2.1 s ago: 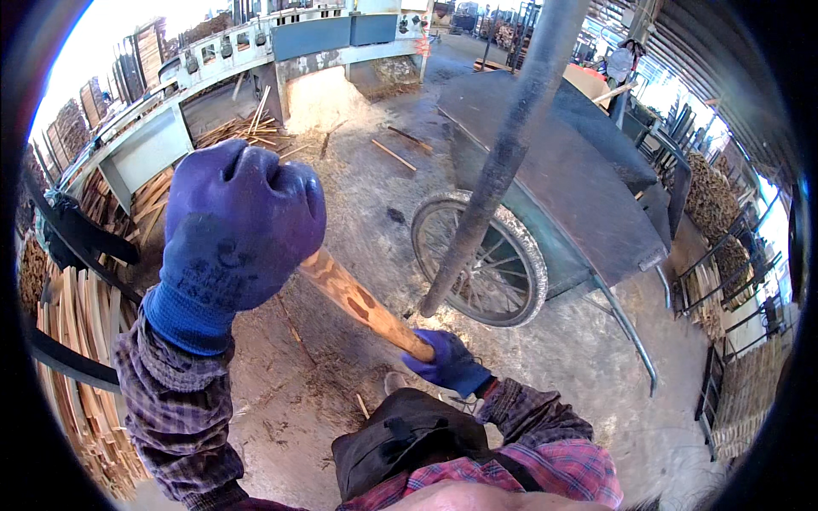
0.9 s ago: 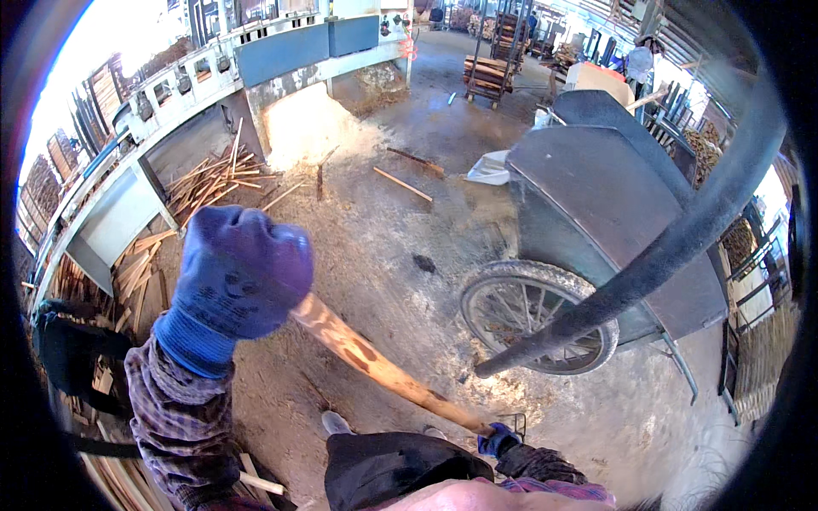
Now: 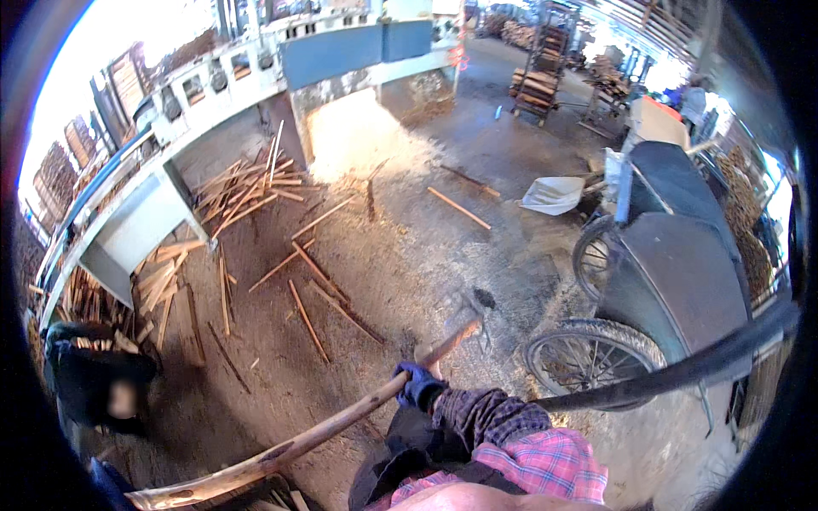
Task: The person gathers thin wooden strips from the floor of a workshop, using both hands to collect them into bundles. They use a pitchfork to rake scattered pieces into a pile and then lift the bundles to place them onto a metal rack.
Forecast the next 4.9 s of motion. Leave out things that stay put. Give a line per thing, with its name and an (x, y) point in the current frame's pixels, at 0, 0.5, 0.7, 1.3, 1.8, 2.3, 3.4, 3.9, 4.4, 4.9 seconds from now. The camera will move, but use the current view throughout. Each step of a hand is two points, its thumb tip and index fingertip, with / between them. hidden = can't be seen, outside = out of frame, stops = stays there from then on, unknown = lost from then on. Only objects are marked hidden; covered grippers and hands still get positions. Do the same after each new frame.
wooden-handled pitchfork rake: (345, 418) (376, 281) (383, 264) (373, 209) (394, 172) (436, 158) (313, 274) (316, 214) (355, 142) (367, 141)
pale wooden strip: (459, 208) (459, 208) (459, 208) (459, 208) (459, 208) (459, 208) (338, 232) (326, 209) (333, 216) (333, 216)
dark bark-edged wooden strip: (470, 180) (470, 180) (470, 180) (470, 180) (470, 180) (470, 180) (364, 245) (345, 248) stops
left hand: (112, 433)/(97, 416) (211, 305)/(205, 285) (230, 262)/(226, 243) (201, 181)/(197, 164) (267, 173)/(260, 170) (381, 149)/(378, 148) unknown
right hand: (405, 384)/(400, 378) (426, 261)/(427, 267) (426, 261)/(425, 267) (406, 235)/(405, 236) (423, 178)/(422, 180) (460, 169)/(459, 171) (312, 258)/(314, 260) (307, 227)/(309, 231) (372, 149)/(374, 150) (378, 154)/(379, 155)

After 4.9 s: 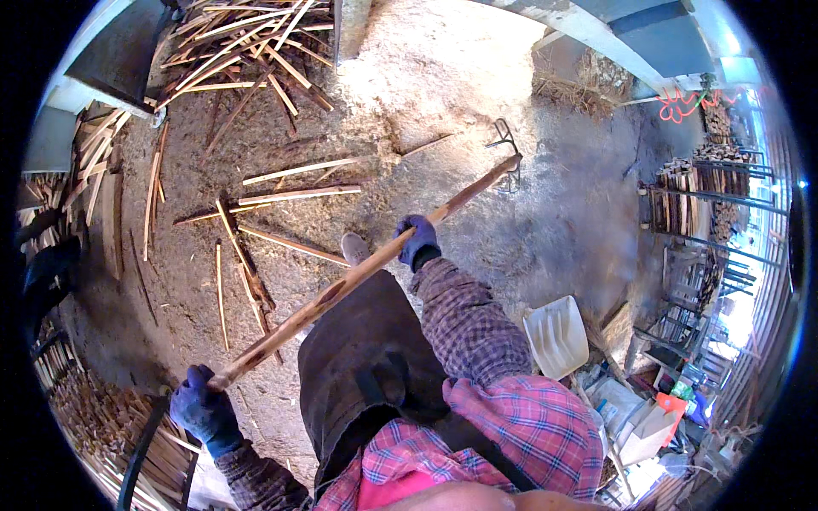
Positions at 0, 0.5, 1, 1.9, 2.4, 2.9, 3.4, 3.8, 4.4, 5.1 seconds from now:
wooden-handled pitchfork rake: (377, 261) (342, 351) (357, 305) (356, 374) (314, 383) (218, 417) (211, 432) (256, 384) (236, 446) (253, 455)
dark bark-edged wooden strip: (294, 245) (294, 245) (294, 245) (294, 245) (294, 245) (294, 245) (232, 282) (241, 258) (241, 258) hidden
thin brown wooden stick: (428, 144) (428, 144) (428, 144) (441, 289) (405, 305) (235, 314) hidden hidden hidden hidden
left hand: (203, 373)/(204, 382) (218, 458)/(218, 463) (244, 434)/(240, 435) (193, 420)/(188, 419) (161, 436)/(156, 433) unknown
right hand: (408, 215)/(406, 223) (362, 307)/(363, 314) (378, 259)/(376, 268) (398, 332)/(393, 338) (369, 325)/(359, 330) (217, 395)/(218, 403) (201, 427)/(208, 434) (273, 295)/(276, 304) (235, 377)/(241, 382) (239, 433)/(243, 435)

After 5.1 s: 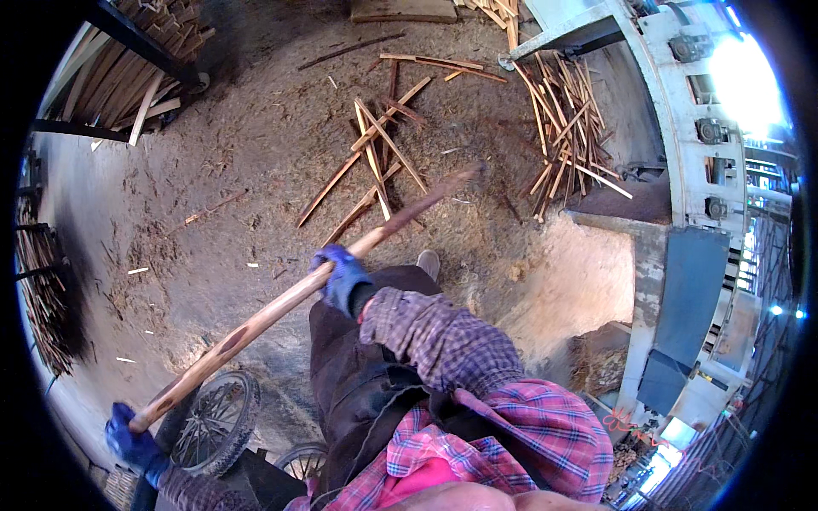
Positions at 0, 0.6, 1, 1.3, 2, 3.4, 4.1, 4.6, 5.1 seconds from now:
wooden-handled pitchfork rake: (313, 282) (495, 223) (503, 228) (502, 243) (607, 130) (574, 160) (583, 162) (536, 172) (553, 159)
pile of thin wooden strips: (565, 125) (565, 125) (565, 125) (565, 125) (565, 125) (585, 117) (574, 110) (556, 111) (559, 114)
left hand: (122, 412)/(120, 409) (224, 287)/(221, 310) (234, 326)/(223, 344) (299, 363)/(282, 370) (569, 168)/(560, 171) (535, 237)/(520, 240) (571, 229)/(554, 231) (472, 290)/(456, 294) (491, 260)/(481, 264)
right hand: (324, 247)/(324, 255) (484, 208)/(480, 215) (495, 209)/(492, 212) (500, 222)/(494, 227) (614, 114)/(610, 115) (549, 177)/(546, 180) (578, 146)/(576, 148) (532, 155)/(534, 158) (544, 147)/(544, 150)

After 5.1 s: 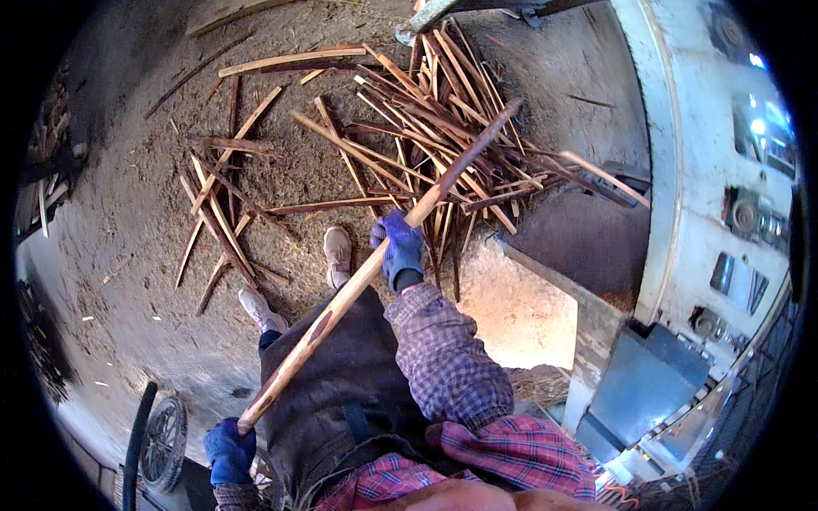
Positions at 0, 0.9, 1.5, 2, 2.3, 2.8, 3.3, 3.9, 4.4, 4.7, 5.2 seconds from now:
wooden-handled pitchfork rake: (390, 245) (333, 329) (449, 226) (302, 340) (254, 379) (238, 350) (193, 339) (147, 347) (171, 332) (164, 333) (106, 357)
pile of thin wooden strips: (441, 134) (367, 181) (389, 167) (371, 212) (320, 225) (326, 209) (300, 206) (210, 269) (233, 254) (233, 254) (177, 270)
left hand: (249, 428)/(240, 429) (217, 483)/(210, 480) (317, 396)/(300, 392) (203, 469)/(194, 467) (186, 479)/(178, 477) (151, 452)/(146, 452) (120, 417)/(113, 410) (78, 422)/(76, 421) (81, 404)/(78, 407) (82, 398)/(79, 399) (70, 394)/(67, 390)
right hand: (390, 212)/(394, 214) (297, 354)/(298, 353) (461, 178)/(458, 184) (313, 295)/(310, 300) (275, 326)/(275, 330) (260, 302)/(261, 305) (225, 298)/(226, 300) (117, 352)/(118, 356) (145, 332)/(147, 336) (150, 323)/(151, 326) (125, 330)/(125, 333)

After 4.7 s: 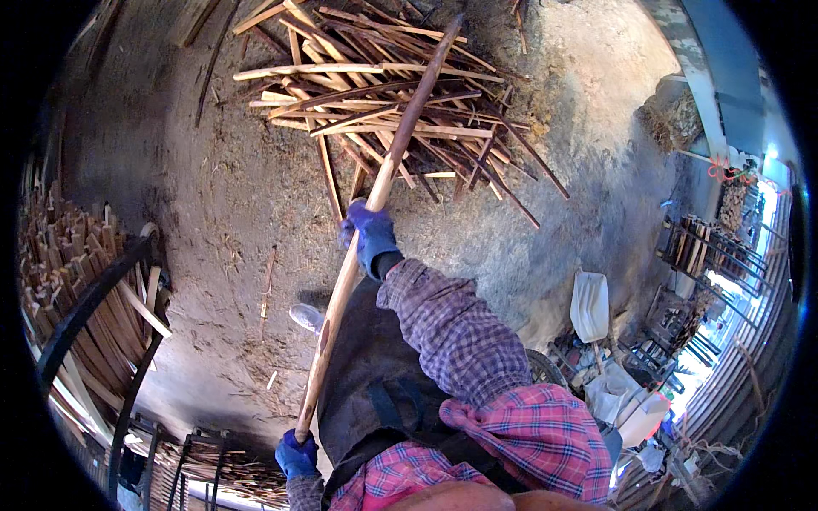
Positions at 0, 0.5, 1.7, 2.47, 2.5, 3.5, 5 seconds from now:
wooden-handled pitchfork rake: (376, 204) (314, 330) (269, 382) (277, 334) (278, 328) (258, 388) (331, 422)
pile of thin wooden strips: (383, 96) (345, 140) (278, 286) (271, 280) (271, 280) (294, 302) (312, 265)
left hand: (310, 431)/(305, 438) (293, 452)/(286, 453) (255, 460)/(250, 456) (258, 437)/(255, 434) (260, 432)/(256, 428) (265, 474)/(258, 471) (231, 453)/(226, 454)
right hand: (353, 205)/(356, 210) (321, 274)/(323, 279) (275, 351)/(277, 353) (269, 320)/(269, 324) (273, 304)/(274, 309) (253, 379)/(253, 383) (370, 382)/(366, 387)

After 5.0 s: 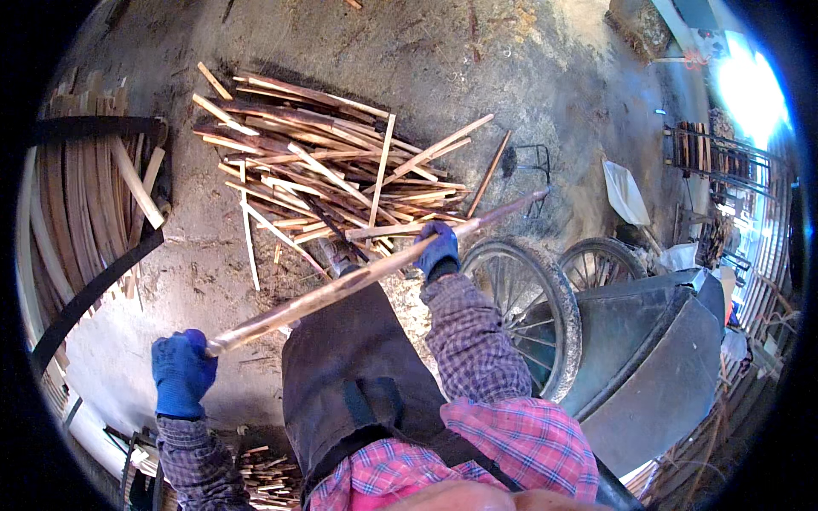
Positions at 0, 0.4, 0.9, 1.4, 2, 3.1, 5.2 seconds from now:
wooden-handled pitchfork rake: (390, 263) (325, 298) (271, 368) (278, 371) (286, 391) (306, 418) (400, 446)
pile of thin wooden strips: (339, 160) (339, 160) (274, 226) (274, 241) (264, 250) (245, 383) (410, 442)
left hand: (209, 351)/(199, 353) (185, 419)/(180, 424) (232, 486)/(230, 488) outside (262, 504)/(260, 503) outside unknown
right hand: (433, 223)/(428, 232) (361, 243)/(359, 250) (258, 351)/(260, 357) (270, 346)/(270, 355) (308, 294)/(309, 299) (282, 428)/(284, 433) (439, 436)/(436, 440)

